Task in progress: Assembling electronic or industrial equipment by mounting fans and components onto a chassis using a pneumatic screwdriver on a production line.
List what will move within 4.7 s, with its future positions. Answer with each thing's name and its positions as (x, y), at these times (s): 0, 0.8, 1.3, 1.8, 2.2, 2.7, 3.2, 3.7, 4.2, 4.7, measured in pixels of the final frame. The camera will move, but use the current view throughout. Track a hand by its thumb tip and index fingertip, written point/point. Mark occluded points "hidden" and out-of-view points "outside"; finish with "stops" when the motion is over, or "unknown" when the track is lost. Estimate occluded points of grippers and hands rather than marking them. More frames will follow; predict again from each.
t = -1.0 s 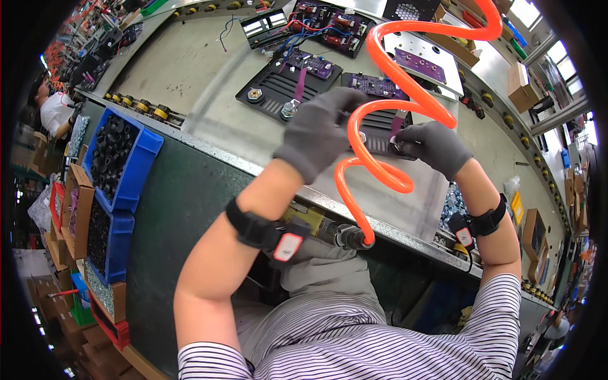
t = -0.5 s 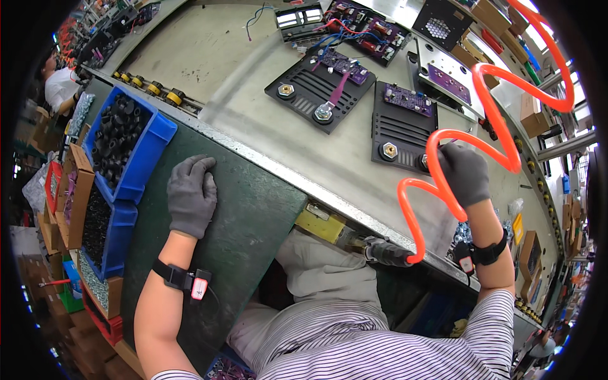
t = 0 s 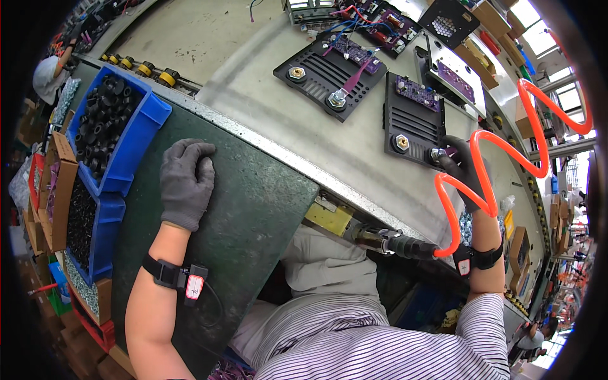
black L-shaped metal chassis with fan grille: hidden hidden outside outside outside outside (490, 359) (503, 321) hidden (180, 298)
right hand: (443, 156)/(446, 153) (430, 152)/(434, 150) (475, 229)/(474, 231) (486, 366)/(493, 373) (487, 359)/(486, 366) (495, 356)/(494, 360) (498, 332)/(494, 339) (518, 314)/(515, 310) (508, 341)/(513, 323) (322, 334)/(290, 300)

